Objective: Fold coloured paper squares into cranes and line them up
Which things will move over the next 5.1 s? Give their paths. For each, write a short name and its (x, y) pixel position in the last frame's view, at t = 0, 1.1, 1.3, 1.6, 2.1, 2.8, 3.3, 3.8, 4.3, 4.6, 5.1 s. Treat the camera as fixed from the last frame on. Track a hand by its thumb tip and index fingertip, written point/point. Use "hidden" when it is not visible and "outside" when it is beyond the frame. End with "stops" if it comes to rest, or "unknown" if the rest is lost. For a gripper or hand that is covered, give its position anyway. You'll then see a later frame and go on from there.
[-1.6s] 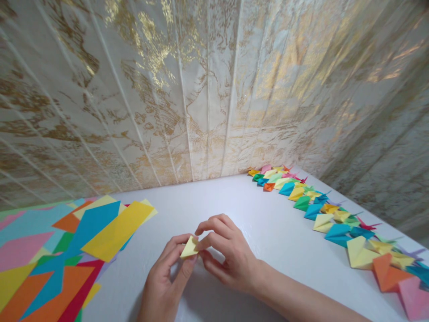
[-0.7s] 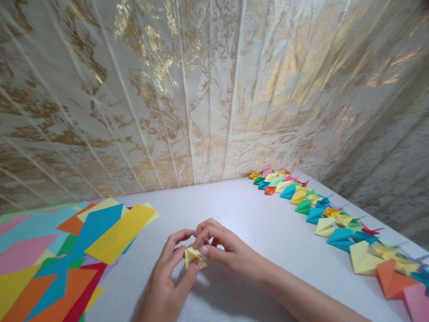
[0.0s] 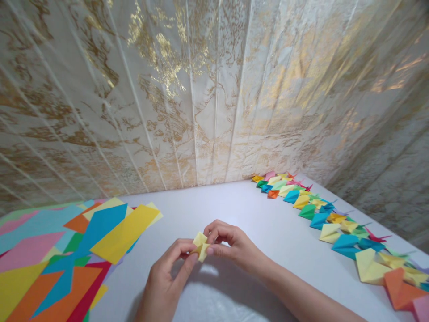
pale yellow paper crane: (200, 246) (204, 250) (204, 250) (203, 251) (201, 258) (207, 251) (209, 252) (207, 249) (206, 255) stops
left hand: (196, 254)/(198, 257) (198, 259)/(193, 268) (195, 257)/(189, 270) (195, 256)/(190, 253) (199, 253)/(197, 268) (184, 274)/(206, 258) (195, 278)/(208, 262) (191, 279)/(206, 258) (197, 258)/(202, 266) (196, 252)/(194, 261) (192, 251)/(195, 257)
right hand: (205, 254)/(212, 254) (210, 250)/(216, 252) (208, 252)/(217, 254) (205, 252)/(216, 250) (200, 256)/(202, 249) (214, 262)/(212, 268) (219, 254)/(210, 256) (213, 261)/(203, 248) (213, 259)/(207, 262) (212, 251)/(213, 255) (212, 250)/(215, 252)

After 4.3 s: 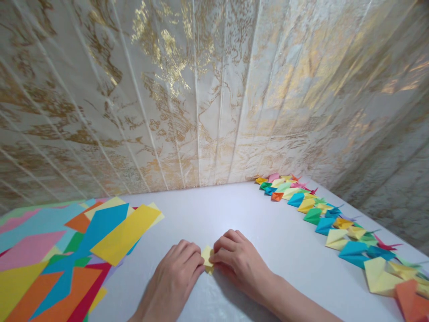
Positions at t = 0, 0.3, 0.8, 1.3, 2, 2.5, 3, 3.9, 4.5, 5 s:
left hand: (199, 261)/(203, 270) (197, 255)/(196, 265) (194, 253)/(196, 261) (194, 253)/(199, 256) (198, 255)/(204, 255) (194, 271)/(202, 266) (198, 257)/(198, 265) (197, 253)/(200, 258) (193, 252)/(204, 254) (191, 256)/(204, 256)
right hand: (215, 263)/(209, 266) (214, 254)/(215, 258) (214, 253)/(217, 256) (213, 254)/(215, 248) (215, 268)/(210, 251) (217, 256)/(212, 263) (215, 253)/(216, 256) (216, 249)/(217, 252) (213, 250)/(211, 244) (215, 257)/(205, 254)

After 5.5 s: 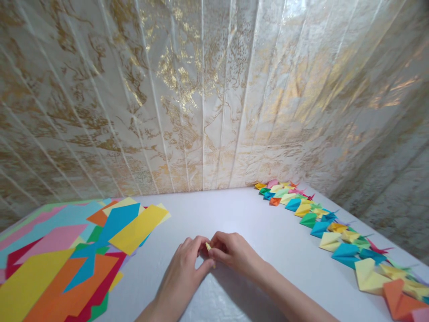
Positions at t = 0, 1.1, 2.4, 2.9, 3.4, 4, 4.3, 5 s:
left hand: (206, 259)/(210, 250) (207, 252)/(206, 243) (213, 255)/(210, 266) (213, 255)/(207, 272) (211, 259)/(209, 247) (204, 246)/(206, 250) (203, 246)/(199, 244) (200, 243)/(193, 243)
right hand: (214, 251)/(210, 253) (217, 253)/(206, 252) (212, 239)/(216, 252) (209, 247)/(216, 256) (210, 241)/(216, 239) (210, 246)/(211, 250) (210, 246)/(213, 249) (209, 240)/(209, 253)

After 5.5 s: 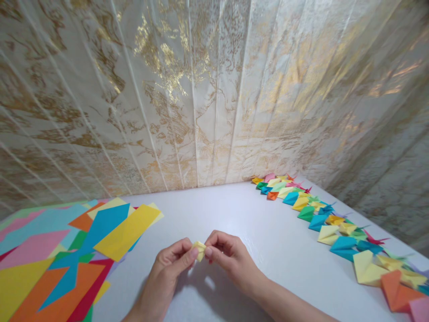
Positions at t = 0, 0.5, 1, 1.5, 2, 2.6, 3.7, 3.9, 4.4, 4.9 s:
pale yellow paper crane: (200, 250) (212, 243) (199, 254) (200, 253) (201, 248) (203, 250) (204, 245) (203, 251) (201, 246) (202, 247)
left hand: (198, 247)/(193, 266) (206, 249)/(207, 264) (198, 242)/(193, 266) (203, 246)/(197, 272) (205, 250)/(205, 268) (202, 249)/(198, 272) (202, 249)/(197, 253) (201, 253)/(199, 256) (195, 245)/(193, 253) (203, 250)/(202, 247)
right hand: (203, 248)/(206, 257) (213, 250)/(215, 251) (201, 269)/(197, 259) (203, 252)/(208, 259) (204, 250)/(210, 252) (205, 244)/(210, 245) (208, 244)/(207, 242) (207, 248)/(204, 252) (207, 243)/(210, 247) (211, 238)/(213, 241)

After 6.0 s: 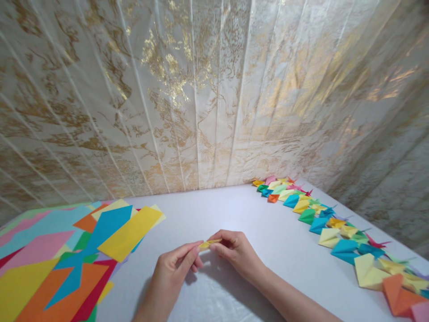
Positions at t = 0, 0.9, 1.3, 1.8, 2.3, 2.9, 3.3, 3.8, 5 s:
pale yellow paper crane: (207, 244) (204, 254) (206, 255) (206, 257) (208, 256) (207, 256) (204, 254) (248, 219) (277, 203)
left hand: (201, 248)/(206, 248) (196, 260)/(197, 251) (197, 262)/(198, 252) (194, 259)/(196, 250) (196, 255)/(196, 249) (199, 257)/(199, 249) (199, 256)/(198, 247) (206, 256)/(203, 249) (202, 262)/(204, 255)
right hand: (208, 245)/(206, 248) (215, 255)/(203, 238) (218, 255)/(204, 237) (216, 261)/(201, 235) (217, 258)/(203, 231) (216, 260)/(203, 233) (215, 258)/(204, 245) (249, 216)/(249, 221) (280, 202)/(277, 203)

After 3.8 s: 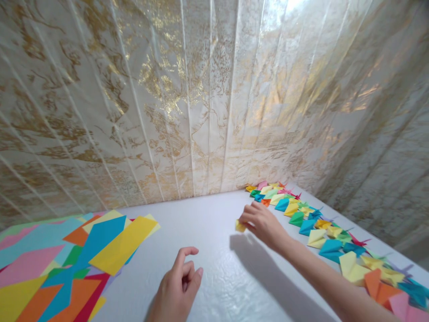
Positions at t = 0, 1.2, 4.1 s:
pale yellow paper crane: (240, 225) (269, 208) (268, 206)
left hand: (200, 264)/(198, 257) (197, 270)/(199, 264) (152, 257)/(146, 264)
right hand: (243, 222)/(243, 228) (272, 207)/(269, 208) (206, 267)/(196, 244)

